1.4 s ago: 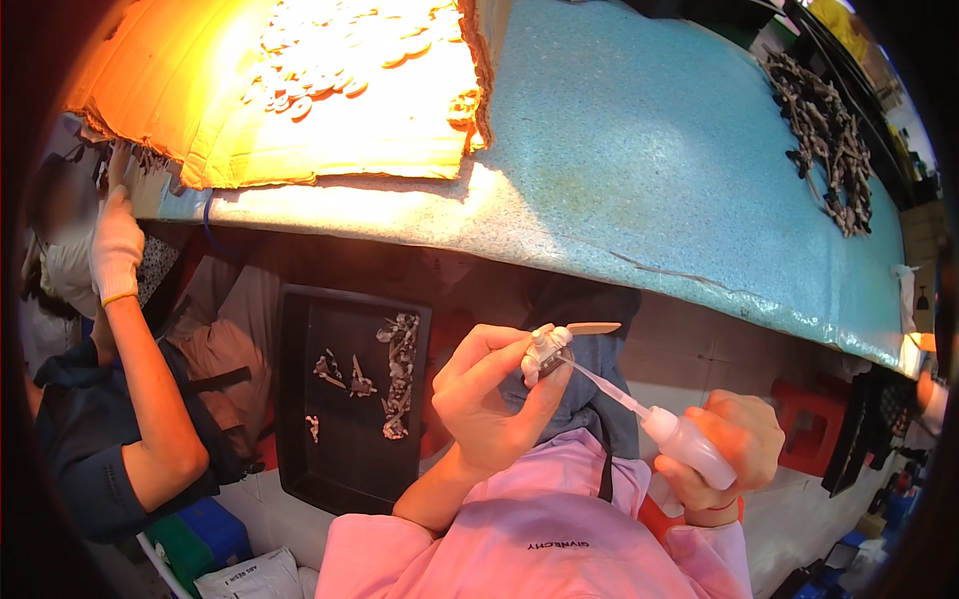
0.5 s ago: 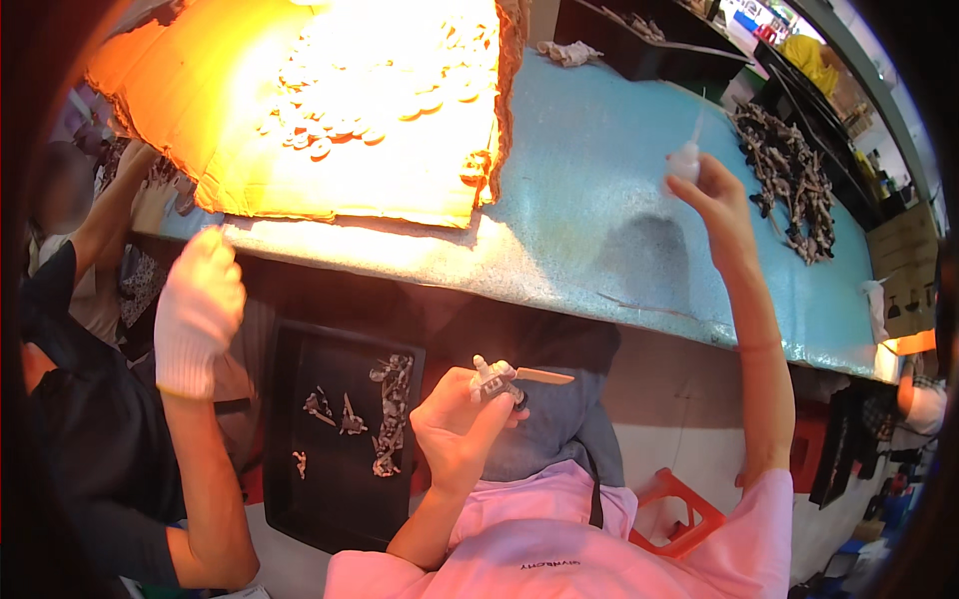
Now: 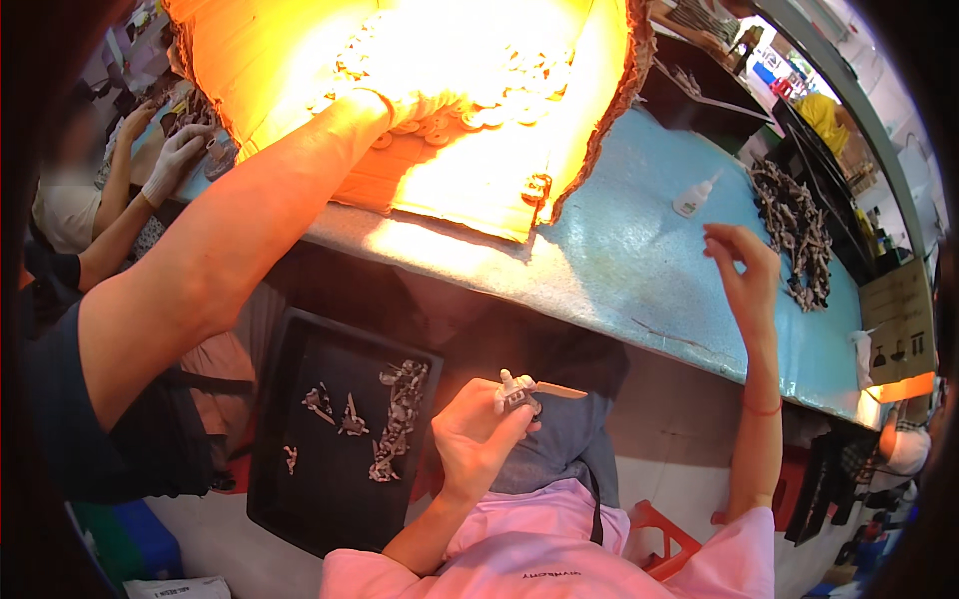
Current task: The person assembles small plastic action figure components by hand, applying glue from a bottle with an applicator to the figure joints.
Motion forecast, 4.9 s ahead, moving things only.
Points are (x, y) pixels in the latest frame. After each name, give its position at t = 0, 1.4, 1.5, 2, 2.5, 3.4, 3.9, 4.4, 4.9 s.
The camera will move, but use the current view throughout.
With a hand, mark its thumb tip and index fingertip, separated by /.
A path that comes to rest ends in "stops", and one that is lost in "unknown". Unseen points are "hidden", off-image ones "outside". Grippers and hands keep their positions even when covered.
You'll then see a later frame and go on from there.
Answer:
small action figure with brown sword: (517, 394) (507, 411) (510, 410) (541, 391) (601, 374) (597, 376) (592, 372) (596, 370) (599, 365)
small round gray-beige figure part: hidden hidden hidden (665, 326) (660, 387) (621, 389) (618, 381) stops
left hand: (524, 411)/(527, 394) (514, 429)/(517, 409) (515, 429)/(518, 408) (550, 407)/(544, 397) (593, 377)/(601, 350) (580, 381)/(591, 356) (572, 377)/(586, 349) (572, 376)/(585, 348) (571, 390)/(595, 339)
right hand: (711, 252)/(710, 231) (499, 151)/(506, 155) (500, 154)/(506, 159) (675, 317)/(656, 313) (667, 388)/(652, 365) (633, 388)/(635, 370) (632, 379)/(636, 366) (627, 378)/(636, 363) (622, 382)/(628, 365)

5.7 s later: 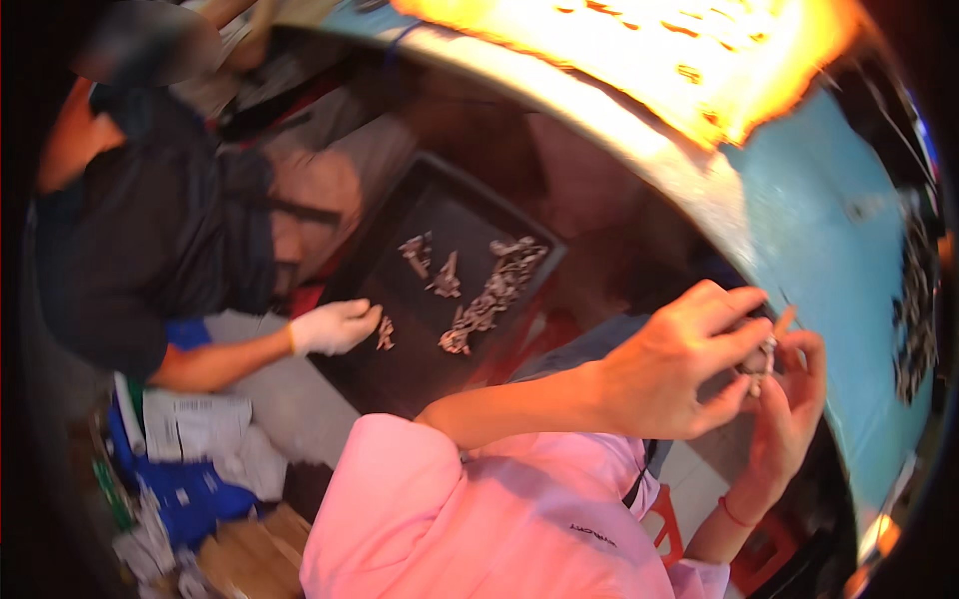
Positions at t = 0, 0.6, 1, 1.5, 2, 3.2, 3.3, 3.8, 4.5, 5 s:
small action figure with brown sword: (760, 356) (714, 365) (709, 362) (708, 370) (692, 371) (699, 349) (711, 343) (747, 367) (745, 394) (757, 411)
small round gray-beige figure part: (757, 379) (714, 384) (708, 386) (700, 389) (692, 393) hidden hidden (738, 349) (735, 379) (745, 398)
left hand: (733, 381)/(767, 326) (698, 394)/(720, 336) (692, 397)/(712, 356) (690, 400)/(712, 345) (664, 392)/(706, 335) (678, 367)/(719, 326) (700, 359)/(739, 327) (725, 343)/(755, 353) (705, 325)/(747, 378) (731, 366)/(752, 406)
right hand: (760, 379)/(783, 335) (721, 384)/(748, 306) (715, 383)/(743, 304) (716, 392)/(736, 319) (701, 385)/(732, 298) (687, 366)/(731, 282) (696, 350)/(734, 277) (787, 399)/(822, 356) (757, 413)/(816, 367) (750, 434)/(813, 384)

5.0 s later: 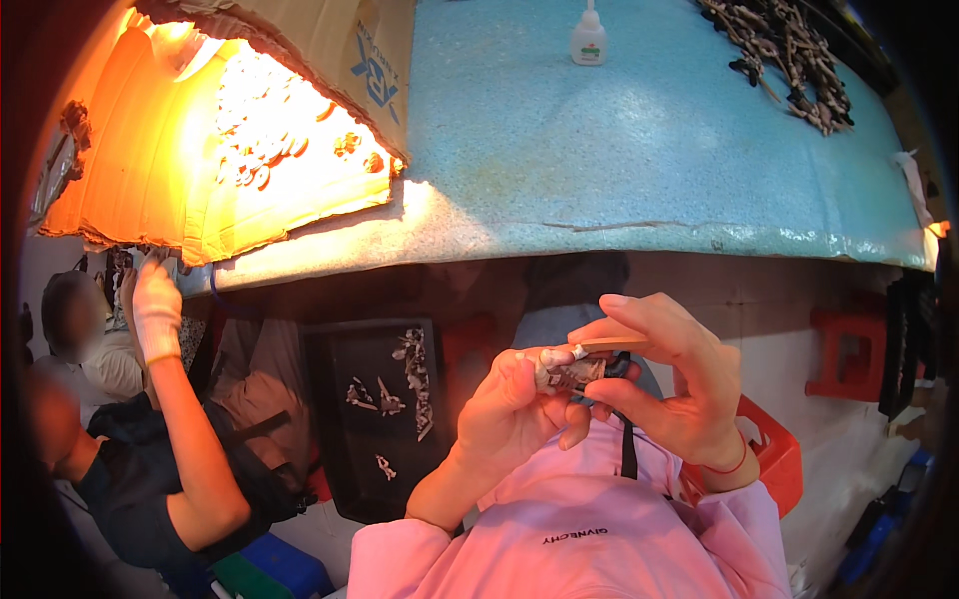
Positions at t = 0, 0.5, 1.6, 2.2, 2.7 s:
small action figure with brown sword: (574, 370) (567, 373) (547, 368) (559, 342) (570, 333)
small round gray-beige figure part: (542, 371) (552, 393) (552, 394) (573, 362) (579, 357)
left hand: (498, 359)/(597, 352) (572, 416)/(578, 332) (574, 390)/(530, 324) (582, 376)/(538, 307) (578, 370)/(556, 295)
right hand: (590, 394)/(606, 298) (613, 381)/(652, 256) (582, 394)/(534, 322) (591, 355)/(545, 275) (595, 345)/(565, 260)

